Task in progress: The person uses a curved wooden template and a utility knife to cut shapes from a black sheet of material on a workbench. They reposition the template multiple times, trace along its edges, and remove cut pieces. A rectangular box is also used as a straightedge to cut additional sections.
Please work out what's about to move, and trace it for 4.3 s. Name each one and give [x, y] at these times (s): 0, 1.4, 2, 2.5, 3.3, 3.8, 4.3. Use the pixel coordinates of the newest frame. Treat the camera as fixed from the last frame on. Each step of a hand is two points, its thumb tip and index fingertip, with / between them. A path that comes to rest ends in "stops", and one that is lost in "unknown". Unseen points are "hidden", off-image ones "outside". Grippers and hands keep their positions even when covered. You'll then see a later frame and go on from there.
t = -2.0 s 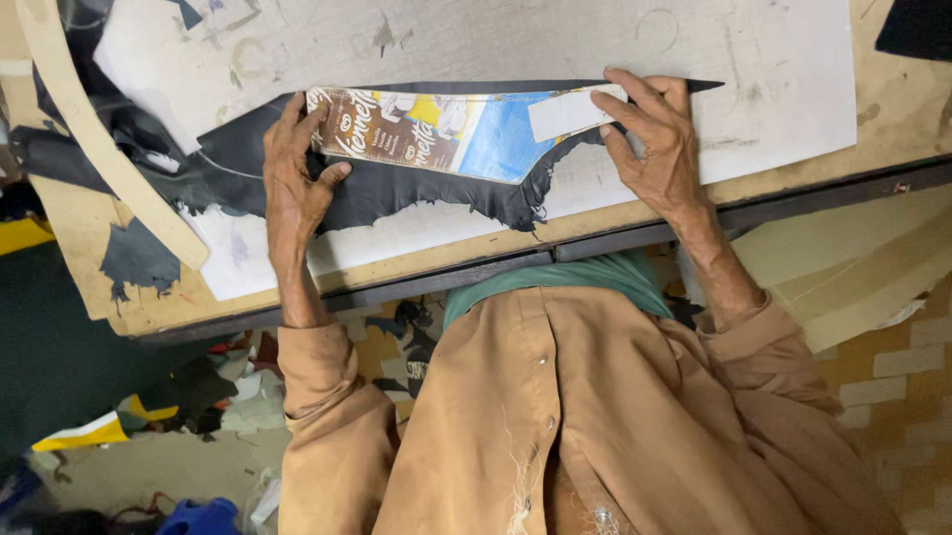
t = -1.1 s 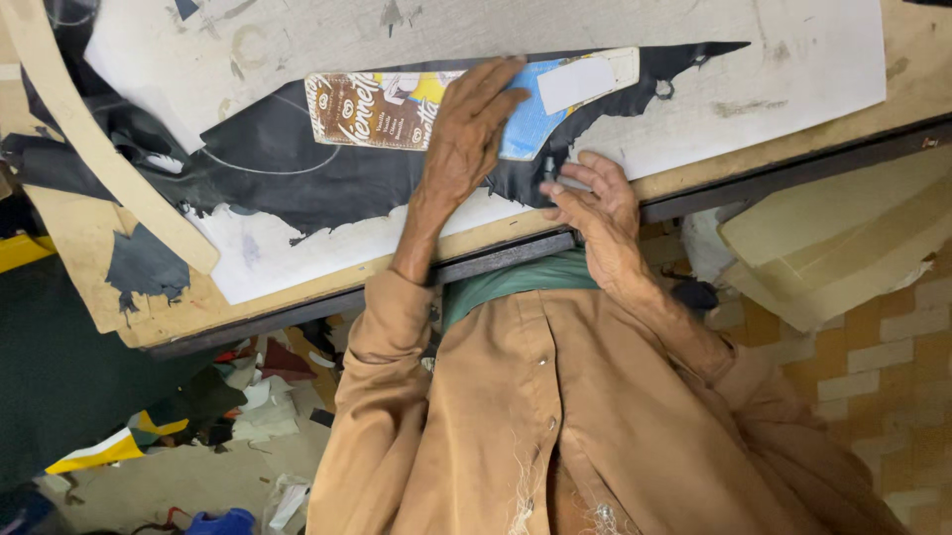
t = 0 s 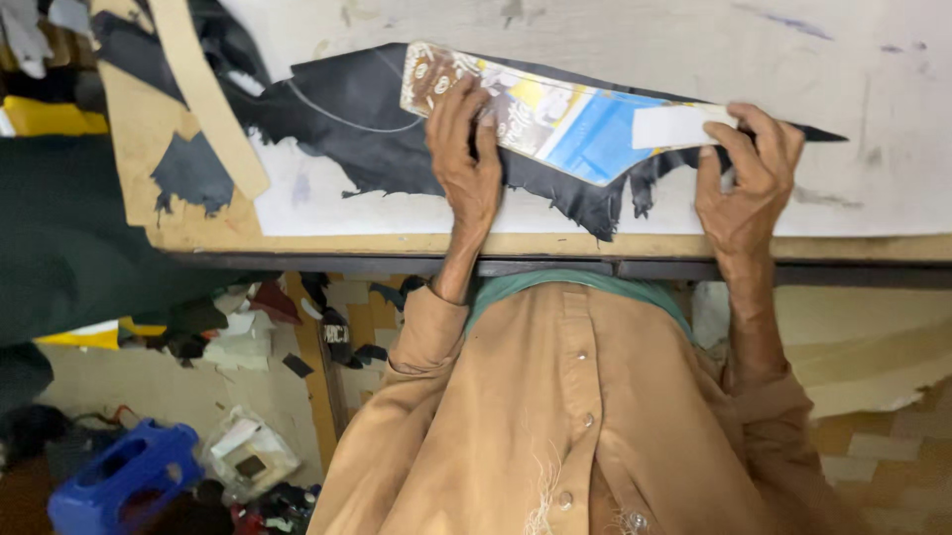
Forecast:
printed cardboard template: [565, 126] [571, 154] [543, 139] [613, 131] [512, 211] [534, 133] [536, 135]
left hand: [488, 120]/[482, 92] [419, 134]/[412, 108] [409, 171]/[408, 155] [540, 171]/[554, 138] [394, 227]/[382, 212] [402, 185]/[379, 165] [398, 187]/[382, 166]
right hand: [714, 156]/[712, 133] [730, 143]/[758, 117] [695, 161]/[698, 152] [795, 144]/[831, 119] [663, 230]/[680, 202] [683, 163]/[680, 139] [689, 167]/[689, 151]

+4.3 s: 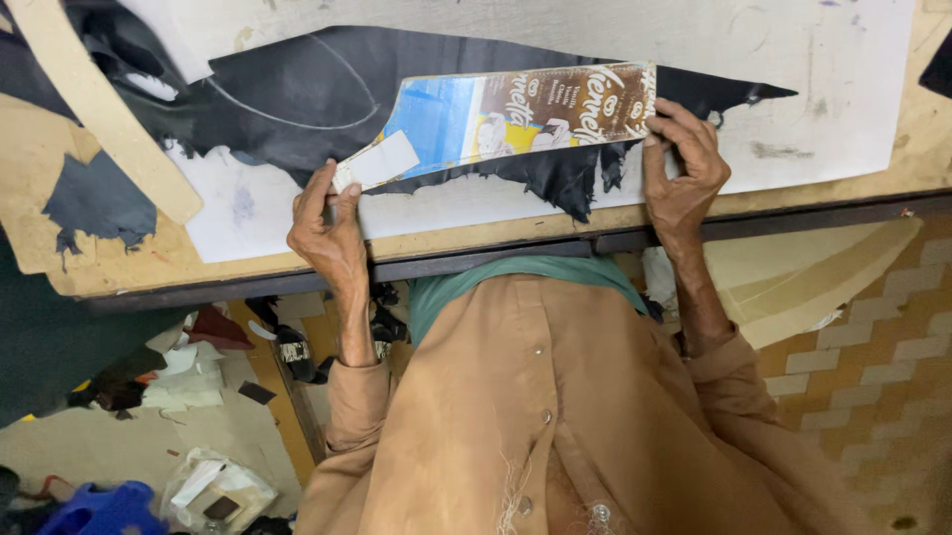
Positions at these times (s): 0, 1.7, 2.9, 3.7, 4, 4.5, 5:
printed cardboard template: [498, 116] [486, 120] [496, 116] [480, 113] [468, 111] [481, 115] [496, 109]
teal utility knife: hidden hidden [670, 186] [566, 35] [625, 36] [722, 38] [817, 39]
left hand: [353, 187]/[331, 165] [354, 189]/[356, 172] [608, 138]/[642, 102] [516, 174]/[485, 130] [536, 195]/[503, 139] [539, 202]/[516, 144] [519, 195]/[487, 137]
right hand: [653, 134]/[653, 118] outside [675, 185]/[668, 167] [595, 37]/[570, 25] [451, 66]/[424, 58] [490, 85]/[468, 70] [814, 41]/[804, 42]

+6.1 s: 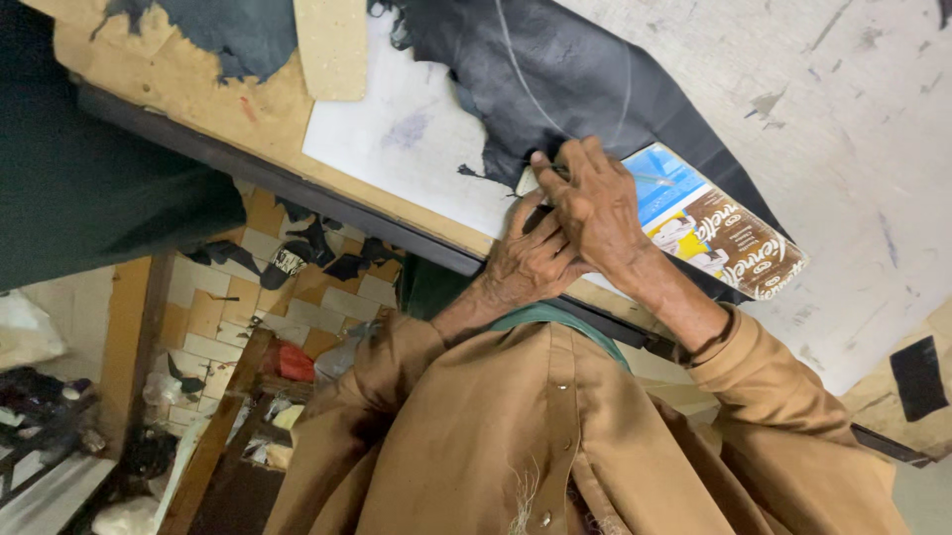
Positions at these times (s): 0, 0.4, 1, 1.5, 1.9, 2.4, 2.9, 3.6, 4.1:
printed cardboard template: [677, 215] [628, 208] [661, 205] [675, 212] [676, 216] [676, 216] [673, 218] [652, 209] [665, 214]
teal utility knife: [643, 178] [685, 148] [754, 236] [524, 203] [535, 209] [549, 216] [658, 275] [773, 336] [672, 340]
left hand: [594, 264]/[586, 226] [596, 265]/[593, 213] [579, 236]/[593, 201] [556, 159]/[600, 177] [577, 165]/[617, 188] [575, 164]/[616, 188] [568, 186]/[616, 189] [545, 174]/[596, 190] [581, 180]/[611, 184]
right hand: [553, 191]/[535, 158] [622, 177]/[599, 160] [757, 209]/[760, 195] [516, 214]/[535, 181] [506, 230]/[527, 173] [555, 241]/[531, 197] [581, 250]/[561, 208] [767, 336]/[761, 311] [664, 358]/[671, 328]

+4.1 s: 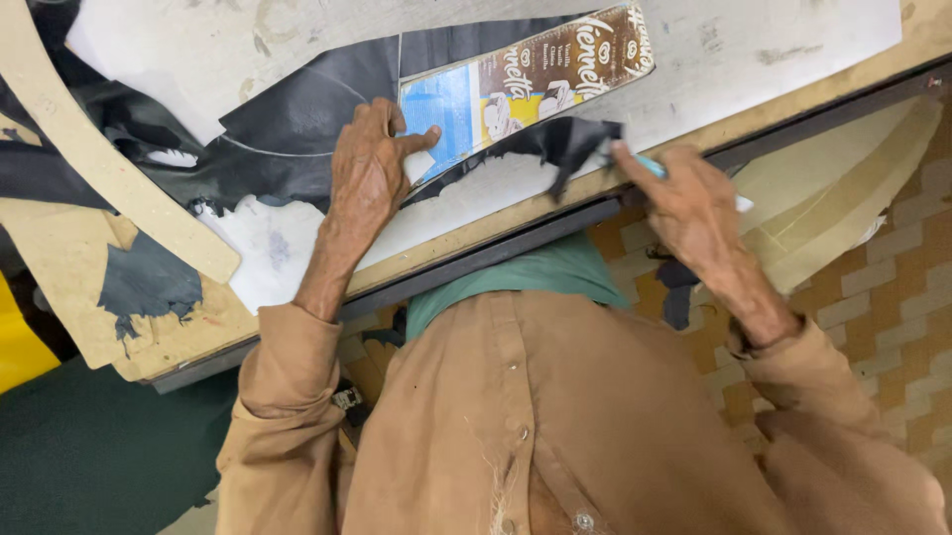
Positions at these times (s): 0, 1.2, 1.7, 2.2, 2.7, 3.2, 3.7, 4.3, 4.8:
large black leather sheet: [290, 134] [290, 134] [290, 134] [290, 134] [290, 134] [309, 123] [535, 69] [628, 85] outside
teal utility knife: [649, 166] hidden outside outside hidden hidden hidden outside outside
long cut leather panel: hidden [504, 91] outside outside stops
pointed triangular leather offcut: hidden [478, 26] [478, 26] [478, 26] [502, 251] hidden hidden hidden hidden
long curved wooden template: [97, 156] [97, 156] [97, 156] [97, 156] [97, 156] [97, 156] [238, 152] [248, 177] [248, 177]
left hand: [416, 147]/[434, 127] [526, 115]/[535, 73] outside [376, 10]/outside [409, 194]/[405, 192] [340, 154]/[363, 156] [399, 163]/[361, 140] [415, 130]/[408, 103] [423, 49]/[412, 49]
right hand: [669, 185]/[627, 159] [666, 35]/[621, 31] outside outside outside [558, 98]/[526, 135] [641, 63]/[660, 2] [774, 70]/outside outside

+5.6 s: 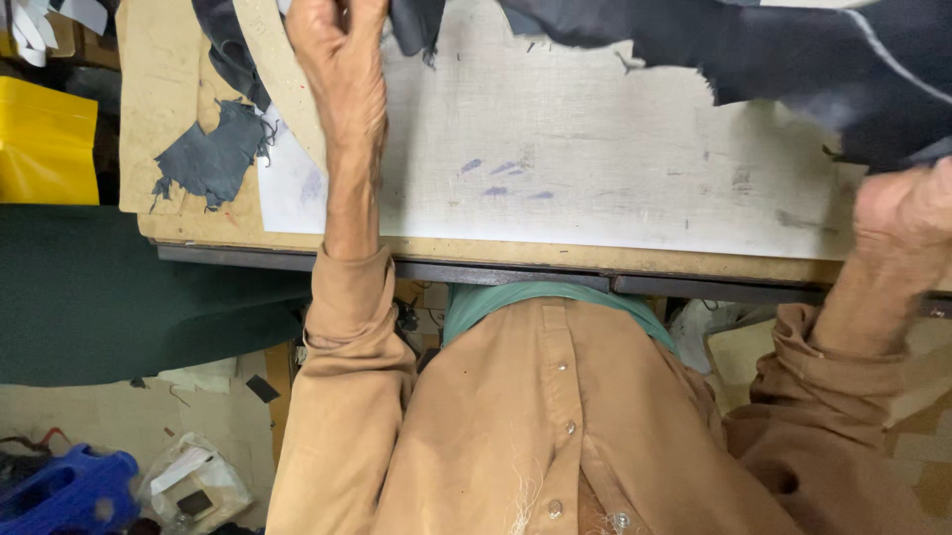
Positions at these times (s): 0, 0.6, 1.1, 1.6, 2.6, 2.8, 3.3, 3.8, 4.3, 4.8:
large black leather sheet: [729, 52] [607, 149] [601, 166] [601, 172] [612, 170] [594, 156] [578, 144] stops
teal utility knife: [894, 90] [894, 90] [894, 90] [894, 90] [907, 60] [900, 43] outside [788, 30] [712, 182] [607, 249]
tapered tan template with hole: outside outside outside outside outside outside outside [698, 40] [648, 170] [551, 211]
left hand: outside/[383, 13] [450, 211]/[426, 188] [436, 195]/[424, 175] [464, 164]/[440, 153] [601, 240]/[548, 160] [682, 243]/[666, 147] [517, 220]/[458, 180] [666, 234]/[629, 143] [513, 259]/[505, 229] [473, 244]/[475, 229]
right hand: [917, 114]/[934, 70] [775, 164]/[810, 132] [800, 179]/[813, 172] [790, 167]/[824, 149] [916, 108]/[925, 96] [918, 91]/[929, 73] outside outside [666, 182]/[694, 157] [593, 230]/[598, 235]

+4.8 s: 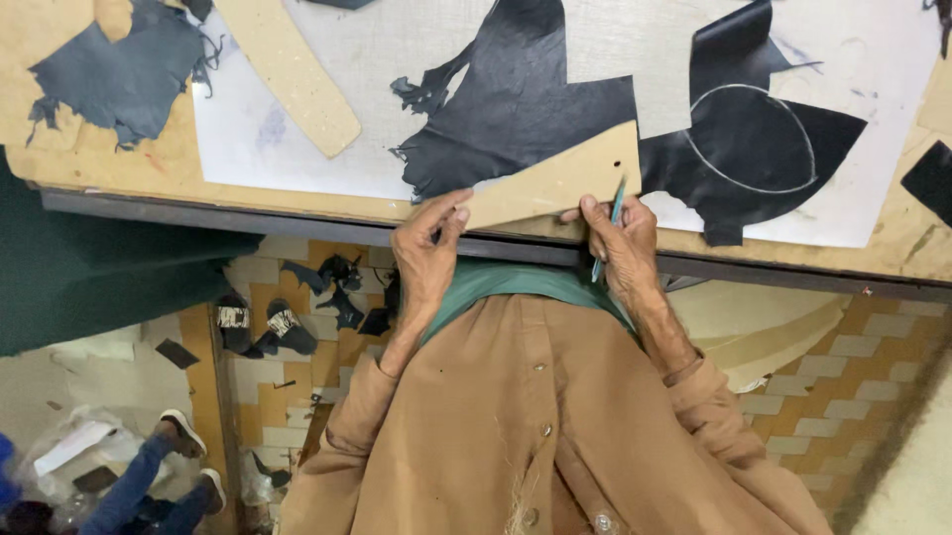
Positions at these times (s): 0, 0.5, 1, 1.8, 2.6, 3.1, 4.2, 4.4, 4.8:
teal utility knife: [610, 226] [662, 166] [659, 142] [716, 131] [649, 186] [654, 104] [766, 37] [699, 122] [492, 197]
tapered tan template with hole: [558, 181] [553, 138] [552, 131] [554, 129] [542, 136] [555, 134] [552, 137] [554, 136] [566, 128]
left hand: [462, 211]/[465, 193] [462, 184]/[471, 162] [468, 187]/[472, 167] [488, 178]/[492, 155] [571, 164]/[612, 127] [563, 207]/[547, 163] [571, 212]/[552, 156] [549, 199]/[530, 149] [507, 136]/[538, 134]
right hand: [588, 204]/[591, 208] [638, 170]/[648, 145] [628, 148]/[635, 132] [701, 120]/[697, 95] [642, 205]/[640, 179] [671, 114]/[645, 94] [703, 43]/[691, 52] [685, 109]/[687, 98] [495, 206]/[490, 180]

